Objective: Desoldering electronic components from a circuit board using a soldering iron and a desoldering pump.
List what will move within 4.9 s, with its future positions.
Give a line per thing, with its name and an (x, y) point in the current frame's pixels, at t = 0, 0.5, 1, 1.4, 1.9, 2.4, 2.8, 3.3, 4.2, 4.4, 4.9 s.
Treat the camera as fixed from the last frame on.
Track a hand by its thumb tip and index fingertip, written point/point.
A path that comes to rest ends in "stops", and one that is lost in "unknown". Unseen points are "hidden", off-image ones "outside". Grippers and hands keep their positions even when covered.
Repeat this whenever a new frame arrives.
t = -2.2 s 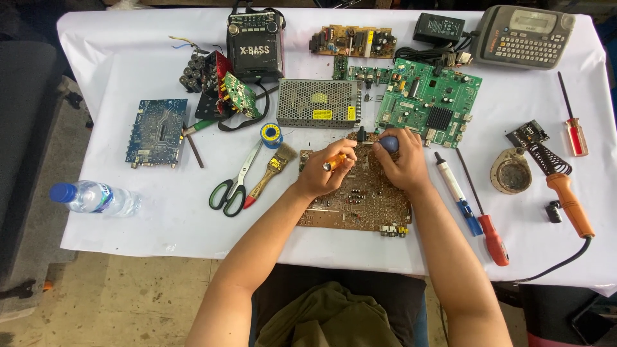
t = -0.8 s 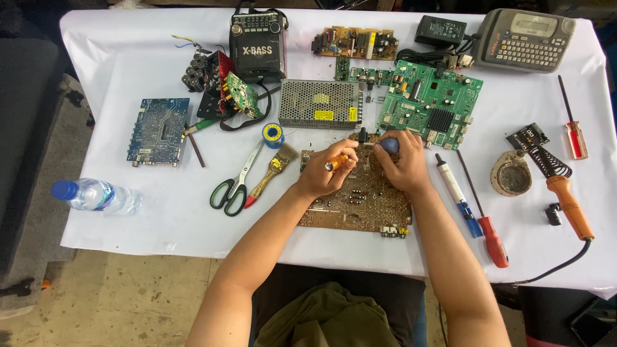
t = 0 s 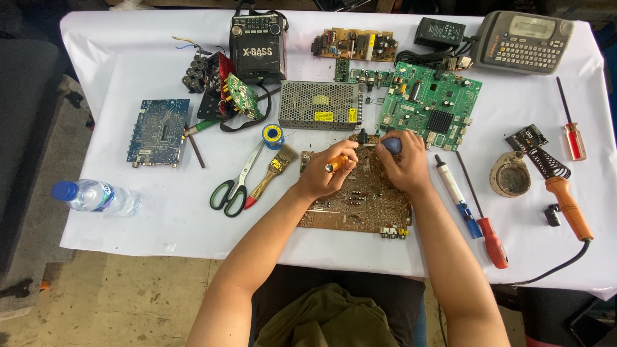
orange-handled tester screwdriver: (336, 164) (336, 164) (336, 164) (335, 164) (334, 165) (331, 164) (330, 164) (325, 165) (326, 161) stops
blue-handled tool: (391, 146) (392, 145) (394, 147) (393, 148) (392, 148) (387, 151) (381, 155) (379, 155) (378, 154) (377, 155) (372, 158)
left hand: (352, 163)/(355, 145) (352, 163)/(355, 145) (353, 163)/(355, 145) (352, 162)/(355, 145) (350, 162)/(353, 146) (347, 161)/(349, 146) (347, 160)/(349, 144) (341, 162)/(343, 146) (341, 159)/(343, 141) stops
right hand: (377, 147)/(384, 142) (378, 147)/(385, 142) (380, 148)/(387, 145) (380, 150)/(386, 145) (379, 150)/(385, 145) (375, 155)/(380, 148) (369, 159)/(375, 151) (367, 158)/(371, 150) (367, 158)/(371, 151) (366, 158)/(371, 150) (360, 163)/(366, 153)

